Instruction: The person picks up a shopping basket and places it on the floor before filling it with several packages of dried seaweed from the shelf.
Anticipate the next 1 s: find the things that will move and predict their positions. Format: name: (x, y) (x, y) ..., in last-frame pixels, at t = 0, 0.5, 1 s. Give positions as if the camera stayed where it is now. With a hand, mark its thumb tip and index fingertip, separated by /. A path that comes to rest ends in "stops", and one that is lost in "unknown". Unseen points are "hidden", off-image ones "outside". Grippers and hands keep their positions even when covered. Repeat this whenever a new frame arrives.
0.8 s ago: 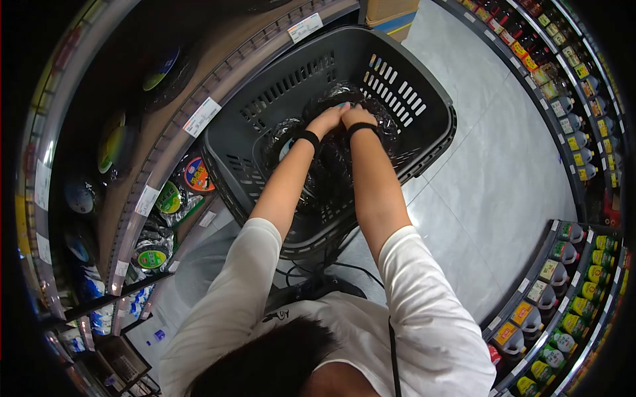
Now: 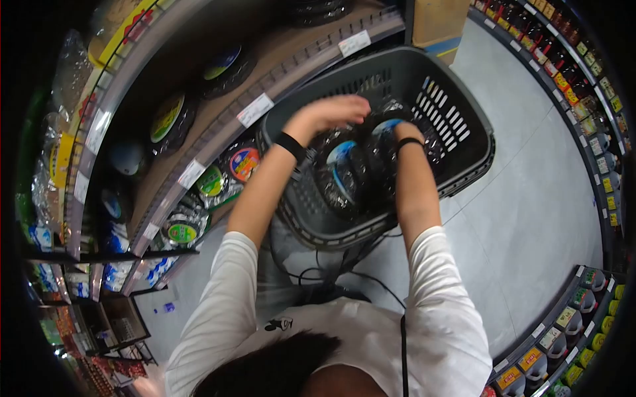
left hand: (366, 106)/(366, 104) (315, 135)/(313, 129) (326, 146)/(320, 145)
right hand: (400, 128)/(403, 130) (381, 100)/(388, 96) (382, 95)/(388, 92)

